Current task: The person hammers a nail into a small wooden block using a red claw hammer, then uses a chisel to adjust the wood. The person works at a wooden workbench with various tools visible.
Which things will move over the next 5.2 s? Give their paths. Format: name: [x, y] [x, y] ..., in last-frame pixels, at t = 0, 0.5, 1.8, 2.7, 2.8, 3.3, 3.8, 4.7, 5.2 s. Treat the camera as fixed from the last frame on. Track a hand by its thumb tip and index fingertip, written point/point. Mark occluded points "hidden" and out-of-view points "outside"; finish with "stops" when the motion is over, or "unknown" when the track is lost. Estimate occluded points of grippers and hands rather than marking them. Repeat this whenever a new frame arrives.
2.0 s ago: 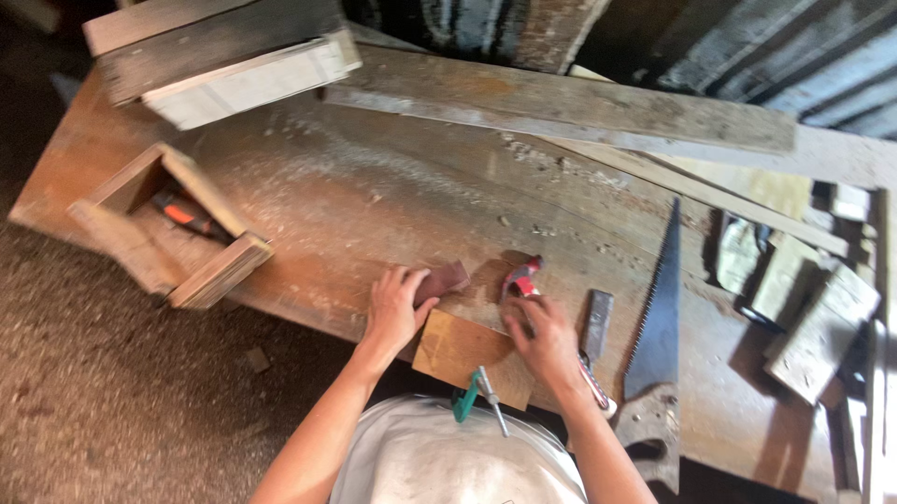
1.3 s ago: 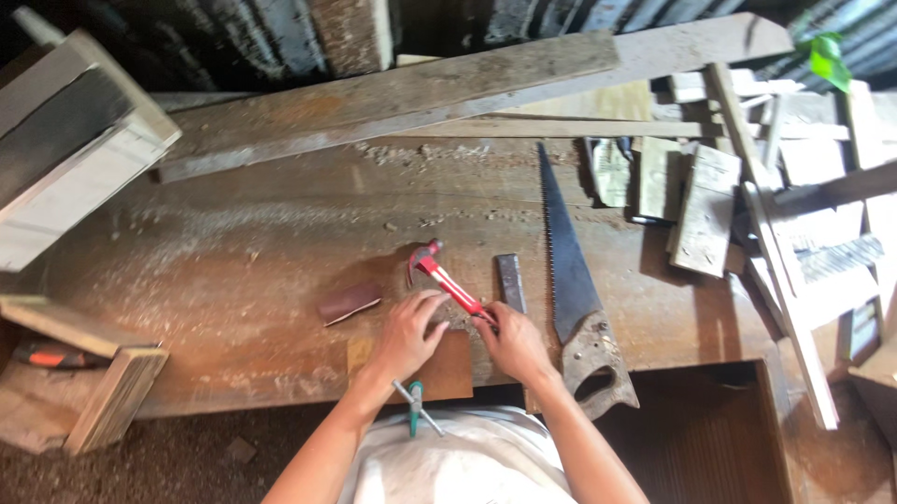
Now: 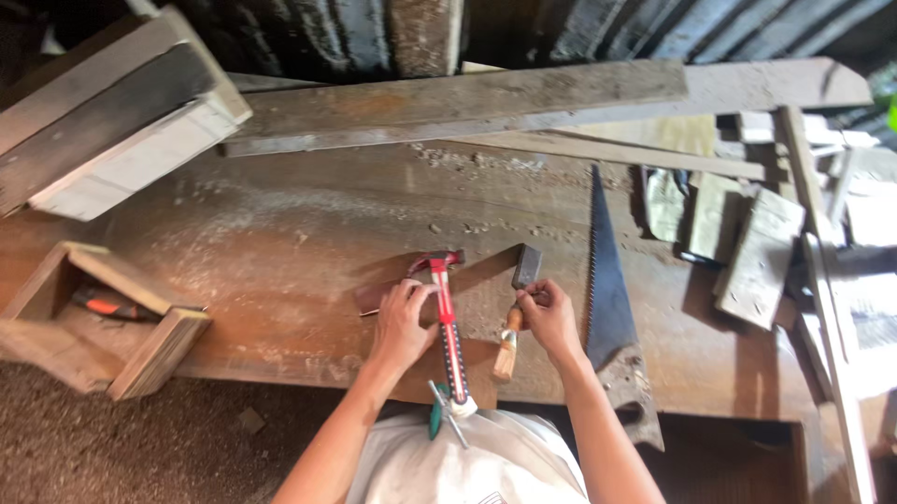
red claw hammer: [448, 325] [429, 310] [429, 310] [429, 310] [429, 310] [448, 319] [490, 329] [452, 320] [470, 312]
wooden-handled chisel: [516, 311] [456, 306] [477, 310] [447, 385] [447, 377] [384, 283] [423, 322] [360, 343] [303, 397]
left hand: [437, 324]/[435, 288] [423, 332]/[423, 317] [431, 325]/[416, 305] [434, 334]/[416, 315] [437, 329]/[412, 311] [368, 341]/[356, 332] [397, 370]/[389, 350] [331, 351]/[334, 355] [214, 394]/[230, 405]
right hand: [520, 294]/[525, 295] [461, 291]/[470, 280] [432, 328]/[425, 304] [420, 345]/[414, 311] [421, 342]/[420, 285] [437, 324]/[456, 299] [477, 303]/[490, 259] [449, 338]/[453, 299] [471, 323]/[473, 286]

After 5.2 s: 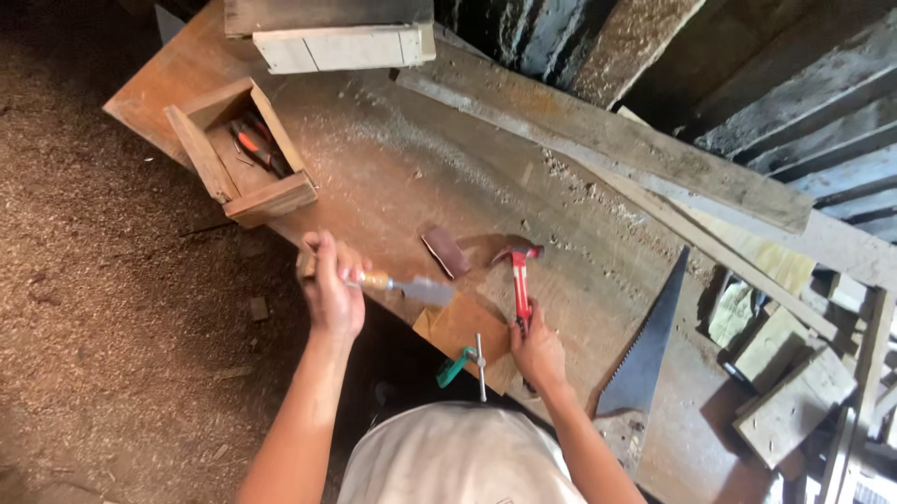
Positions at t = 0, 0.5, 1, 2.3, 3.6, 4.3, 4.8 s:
red claw hammer: [523, 311] [524, 314] [525, 316] [525, 308] [538, 290] [487, 248] [461, 190]
wooden-handled chisel: [381, 281] [391, 275] [395, 273] [398, 267] [394, 256] [379, 259] [385, 258]
left hand: [328, 234]/[331, 250] [349, 223]/[356, 242] [355, 214]/[363, 238] [362, 208]/[372, 234] [367, 197]/[371, 222] [335, 207]/[343, 229] [349, 200]/[351, 226]
right hand: [516, 321]/[535, 293] [515, 323]/[532, 297] [516, 324]/[533, 297] [518, 320]/[536, 293] [528, 301]/[544, 287] [484, 255]/[488, 248] [459, 202]/[465, 194]

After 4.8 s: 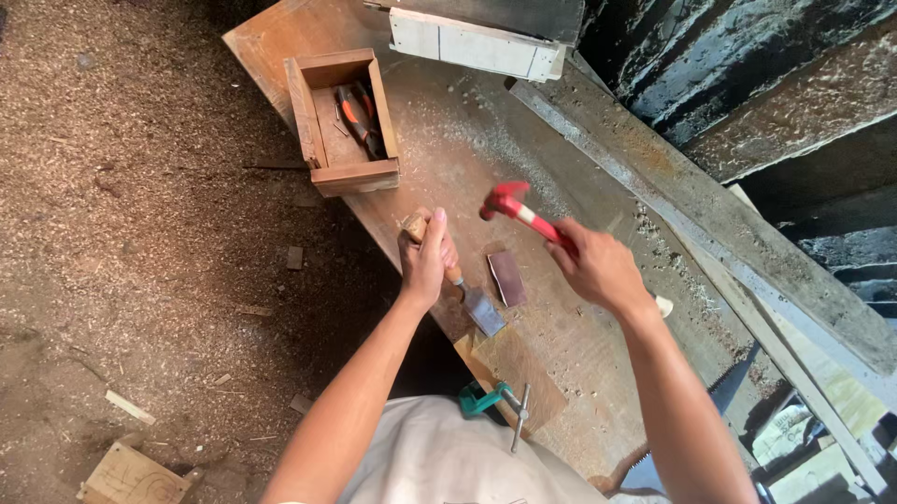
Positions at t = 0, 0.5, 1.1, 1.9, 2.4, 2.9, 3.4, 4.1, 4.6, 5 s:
red claw hammer: [561, 239] [510, 208] [510, 206] [551, 215] [562, 177] [559, 186] [570, 216] [547, 218] [536, 218] [545, 231]
wooden-handled chisel: [457, 279] [458, 278] [462, 279] [485, 266] [488, 266] [487, 272] [457, 292] [462, 294] stops
left hand: [439, 212]/[432, 236] [445, 216]/[439, 236] [449, 214]/[447, 235] [477, 196]/[470, 224] [482, 197]/[476, 222] [483, 203]/[475, 229] [448, 234]/[440, 260] [459, 236]/[447, 260] [462, 239]/[455, 263] [458, 240]/[457, 276]
right hand: [548, 245]/[555, 236] [486, 213]/[500, 204] [482, 207]/[490, 192] [529, 213]/[536, 207] [541, 181]/[545, 172] [536, 186]/[544, 176] [551, 218]/[558, 206] [526, 227]/[535, 201] [514, 227]/[518, 204] [526, 242]/[528, 220]

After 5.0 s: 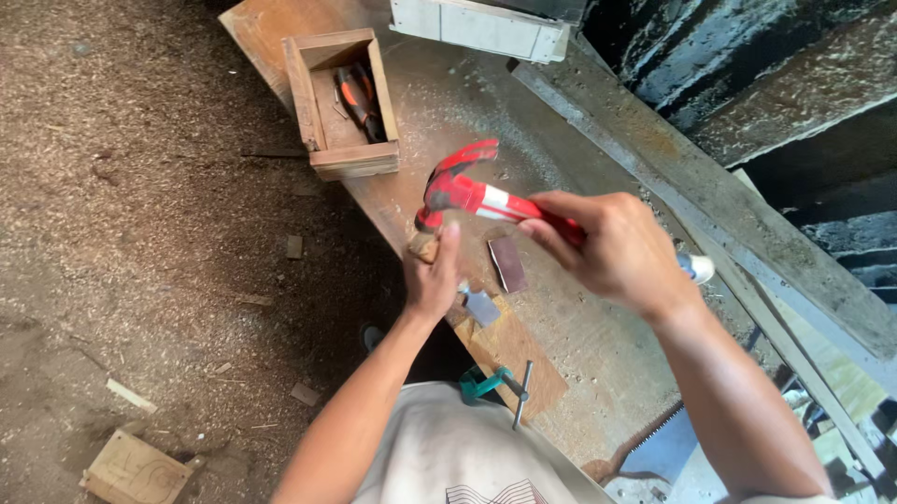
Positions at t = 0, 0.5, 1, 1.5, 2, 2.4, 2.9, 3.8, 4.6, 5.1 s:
red claw hammer: [541, 216] [547, 228] [540, 222] [511, 224] [511, 238] [502, 218] [520, 204] [516, 240] [548, 261] [535, 293]
wooden-handled chisel: [458, 286] [444, 301] [446, 299] [447, 300] [448, 298] [444, 300] [443, 306] [449, 301] [401, 287] [440, 294]
left hand: [454, 227]/[453, 263] [435, 242]/[428, 268] [437, 244]/[434, 267] [446, 244]/[438, 270] [444, 244]/[443, 269] [445, 245]/[438, 272] [443, 250]/[437, 277] [451, 249]/[453, 269] [377, 230]/[377, 265] [423, 234]/[421, 266]
right hand: [521, 227]/[524, 205] [526, 234]/[528, 215] [523, 236]/[527, 210] [486, 240]/[509, 234] [485, 259]/[492, 236] [477, 237]/[495, 222] [502, 224]/[527, 221] [498, 257]/[529, 247] [534, 265]/[552, 273] [525, 294]/[535, 299]

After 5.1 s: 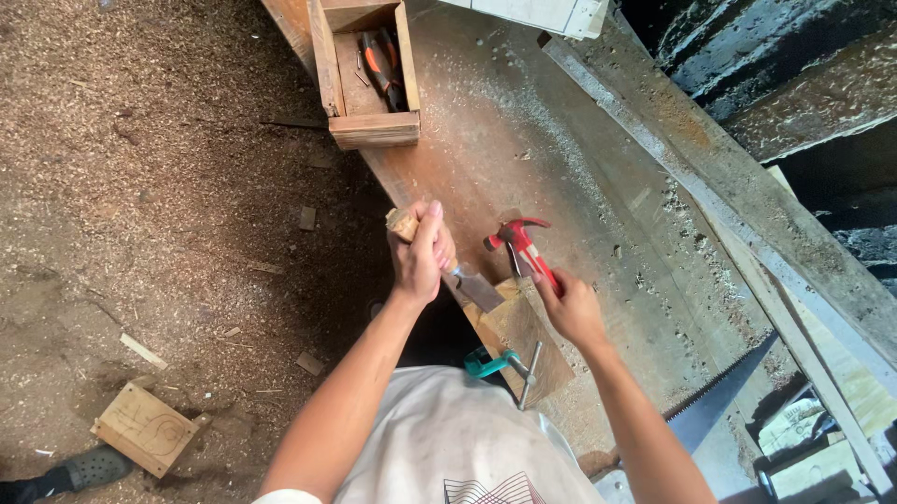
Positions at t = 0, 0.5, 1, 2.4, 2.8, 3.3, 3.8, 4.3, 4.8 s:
red claw hammer: [547, 277] [542, 290] [544, 289] [626, 161] [586, 199] [587, 206] [588, 214] [586, 213] [589, 204]
wooden-handled chisel: [448, 270] [490, 255] [486, 266] stops
left hand: [435, 207]/[431, 240] [496, 192]/[481, 223] [492, 210]/[482, 241] [499, 204]/[486, 237] [503, 207]/[502, 234] [501, 208]/[502, 228] [504, 212]/[504, 230] [500, 211]/[503, 221] [503, 205]/[499, 232]
right hand: [537, 277]/[546, 284] [534, 289]/[541, 290] [534, 289]/[540, 293] [590, 177]/[613, 194] [554, 209]/[608, 212] [555, 218]/[608, 221] [560, 215]/[610, 216] [562, 215]/[600, 211] [561, 210]/[603, 214]

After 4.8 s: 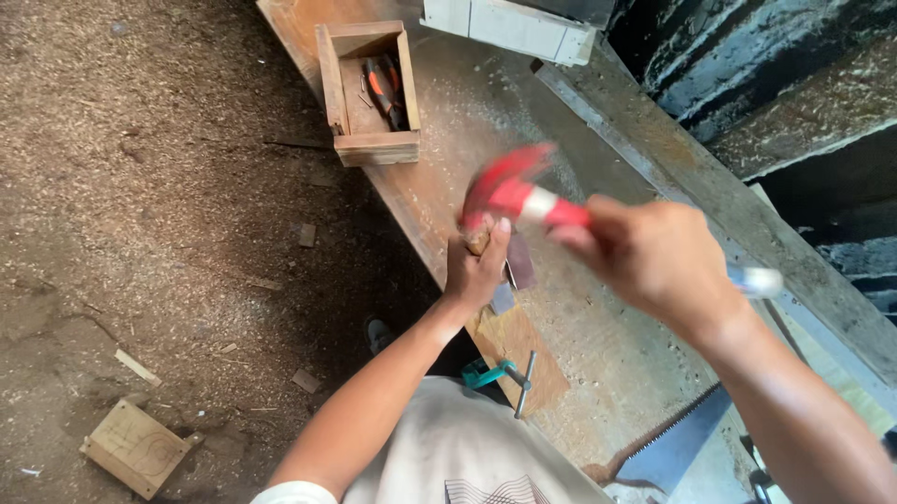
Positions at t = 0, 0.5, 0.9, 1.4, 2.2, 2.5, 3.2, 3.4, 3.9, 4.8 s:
red claw hammer: [586, 221] [594, 241] [602, 245] [597, 243] [588, 244] [586, 246] [581, 242] [579, 244] [561, 227] [564, 238]
wooden-handled chisel: [491, 277] [482, 273] [487, 278] [475, 282] [473, 284] stops
left hand: [503, 223]/[499, 248] [491, 225]/[506, 233] [504, 226]/[502, 253] [480, 232]/[473, 264] [483, 234]/[475, 262] [482, 238]/[481, 266] [479, 249]/[466, 280] [477, 243]/[472, 273] [480, 237]/[467, 270] [482, 244]/[478, 269]
right hand: [559, 227]/[599, 231] [566, 249]/[592, 251] [575, 251]/[601, 254] [573, 249]/[596, 250] [566, 250]/[590, 254] [562, 251]/[585, 252] [557, 250]/[577, 248] [555, 253]/[575, 251] [531, 247]/[575, 249] [527, 257]/[572, 255]

